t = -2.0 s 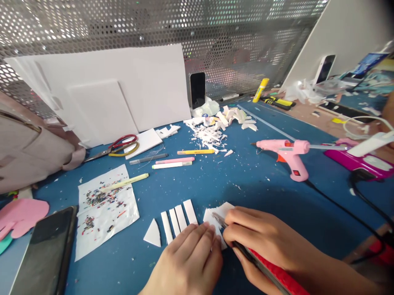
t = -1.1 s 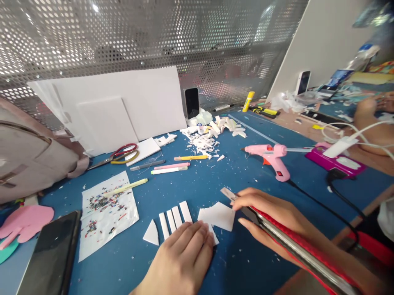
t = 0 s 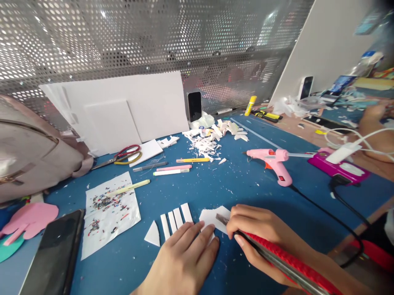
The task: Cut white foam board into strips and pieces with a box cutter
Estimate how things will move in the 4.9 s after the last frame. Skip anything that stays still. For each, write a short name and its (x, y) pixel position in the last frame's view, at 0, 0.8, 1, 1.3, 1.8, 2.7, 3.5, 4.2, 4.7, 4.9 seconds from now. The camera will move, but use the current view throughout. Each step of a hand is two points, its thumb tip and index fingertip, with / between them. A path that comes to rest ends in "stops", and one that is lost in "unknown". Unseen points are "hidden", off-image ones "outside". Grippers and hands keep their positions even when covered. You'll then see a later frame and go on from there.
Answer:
red box cutter: (283, 261) (301, 268) (318, 256) (267, 255) (285, 233) (277, 224) (294, 245) (294, 220) (285, 235) (278, 234)
irregular white foam board piece: (214, 220) (214, 220) (214, 220) (224, 227) (224, 229) (224, 229) (224, 229) (227, 227) (224, 231) (224, 231)
left hand: (211, 257)/(220, 238) (213, 244)/(221, 231) (214, 246)/(220, 230) (227, 261)/(223, 237) (227, 264)/(230, 245) (224, 255)/(227, 237) (224, 253)/(227, 234) (226, 255)/(229, 242) (223, 270)/(230, 249) (223, 269)/(230, 247)
right hand: (236, 234)/(235, 243) (246, 241)/(253, 255) (257, 227)/(258, 236) (242, 231)/(234, 219) (230, 221)/(227, 221) (228, 219)/(227, 223) (245, 228)/(240, 233) (241, 208)/(231, 205) (230, 233)/(224, 226) (227, 234)/(222, 230)

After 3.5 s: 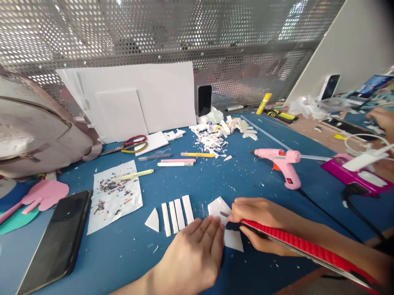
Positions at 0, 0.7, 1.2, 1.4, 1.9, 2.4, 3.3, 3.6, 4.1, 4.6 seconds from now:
red box cutter: (295, 247) (299, 222) (287, 236) (279, 234) (298, 240) (295, 232) (260, 205) (257, 204) (277, 189) (252, 142)
irregular white foam board piece: (223, 220) (226, 221) (224, 225) (224, 225) (224, 225) (224, 219) (204, 217) (201, 219) (222, 194) (212, 155)
small white foam triangle: hidden hidden hidden hidden hidden hidden hidden (191, 213) (175, 204) (178, 199)
left hand: (221, 245)/(226, 228) (223, 247)/(227, 236) (219, 260)/(227, 242) (219, 259)/(227, 241) (221, 254)/(226, 241) (220, 256)/(227, 241) (205, 223)/(191, 217) (202, 224)/(191, 218) (178, 202)/(180, 201) (177, 200)/(178, 194)
right hand: (245, 225)/(239, 229) (243, 205)/(233, 200) (229, 228)/(224, 220) (226, 228)/(221, 223) (245, 231)/(234, 230) (238, 220)/(229, 209) (203, 206)/(214, 193) (199, 207)/(211, 194) (224, 183)/(233, 178) (215, 141)/(221, 135)

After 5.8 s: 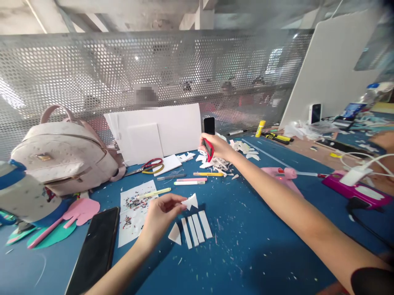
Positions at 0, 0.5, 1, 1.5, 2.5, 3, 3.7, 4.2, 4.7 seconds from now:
red box cutter: (208, 148) (245, 187) (261, 209) (281, 225) (256, 225) (263, 230) (287, 228) (299, 216) (290, 228)
small white foam triangle: (191, 202) (203, 214) (226, 222) (227, 222) hidden hidden (225, 222) (232, 226) (232, 223)
left hand: (187, 205)/(186, 201) (198, 217)/(198, 213) (214, 217)/(219, 214) (223, 234)/(229, 226) unknown
right hand: (196, 147)/(196, 144) (214, 198)/(216, 191) (227, 211)/(230, 202) (240, 220)/(234, 214) (251, 230)/(239, 222) (254, 235)/(250, 230) (263, 231)/(257, 228) (255, 217)/(248, 214) (249, 226)/(243, 222)

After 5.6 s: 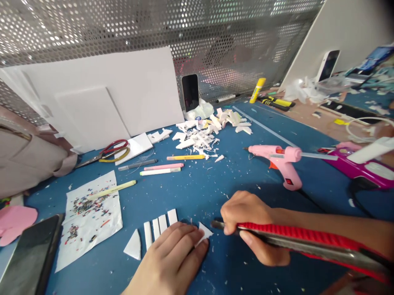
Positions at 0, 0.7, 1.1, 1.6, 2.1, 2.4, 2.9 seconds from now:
red box cutter: (308, 244) (293, 245) (294, 250) (295, 244) (301, 253) (308, 258) (306, 238)
small white foam triangle: (204, 233) (204, 244) (204, 243) (207, 246) (207, 248) stops
left hand: (198, 261)/(211, 243) (191, 250)/(201, 242) (196, 243)/(198, 247) (198, 245)/(203, 245) (198, 248)/(204, 246) (201, 245)/(205, 247) (214, 262)/(205, 244)
right hand: (243, 238)/(235, 239) (233, 248)/(222, 245) (237, 251)/(223, 248) (240, 249)/(228, 250) (245, 254)/(235, 258) (252, 257)/(243, 263) (246, 248)/(239, 251)

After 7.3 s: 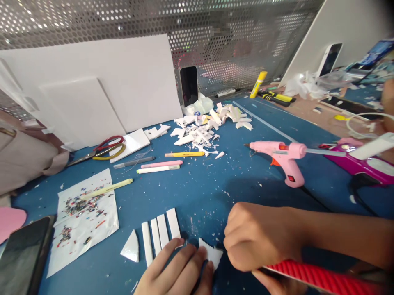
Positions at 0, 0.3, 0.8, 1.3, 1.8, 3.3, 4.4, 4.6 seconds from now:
red box cutter: (320, 279) (327, 286) (337, 282) (319, 257) (313, 237) (308, 236) stops
small white foam triangle: (211, 253) (214, 260) (216, 273) (199, 260) (192, 238) (191, 221) stops
left hand: (206, 277)/(212, 263) (220, 262)/(207, 239) (208, 268)/(207, 246) (190, 254)/(198, 233) (183, 233)/(189, 218) (186, 253)/(192, 261) (187, 248)/(194, 259) (188, 250)/(194, 259)
right hand: (262, 269)/(264, 267) (268, 272)/(267, 265) (263, 268)/(257, 275) (244, 247)/(239, 249) (242, 238)/(238, 240) (246, 246)/(239, 247) (238, 236)/(240, 237) (237, 236)/(240, 238)

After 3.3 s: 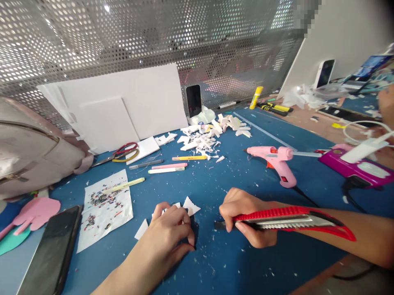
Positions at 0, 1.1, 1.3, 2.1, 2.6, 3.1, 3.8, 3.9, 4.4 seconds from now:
red box cutter: (288, 220) (287, 216) (287, 217) (282, 188) (282, 187) (285, 192) (290, 202) (292, 203) (297, 206)
left hand: (189, 240)/(194, 246) (190, 235)/(195, 243) (190, 236)/(196, 243) (218, 231)/(221, 229) (218, 229)/(218, 223) (218, 226)/(222, 236) (222, 221)/(222, 227) (223, 222)/(222, 226) (222, 217)/(225, 227)
right hand: (239, 232)/(233, 232) (231, 221)/(233, 223) (231, 222)/(233, 224) (235, 186)/(235, 200) (237, 184)/(235, 197) (238, 187)/(235, 198) (238, 191)/(237, 198) (239, 193)/(237, 198) (248, 186)/(239, 190)

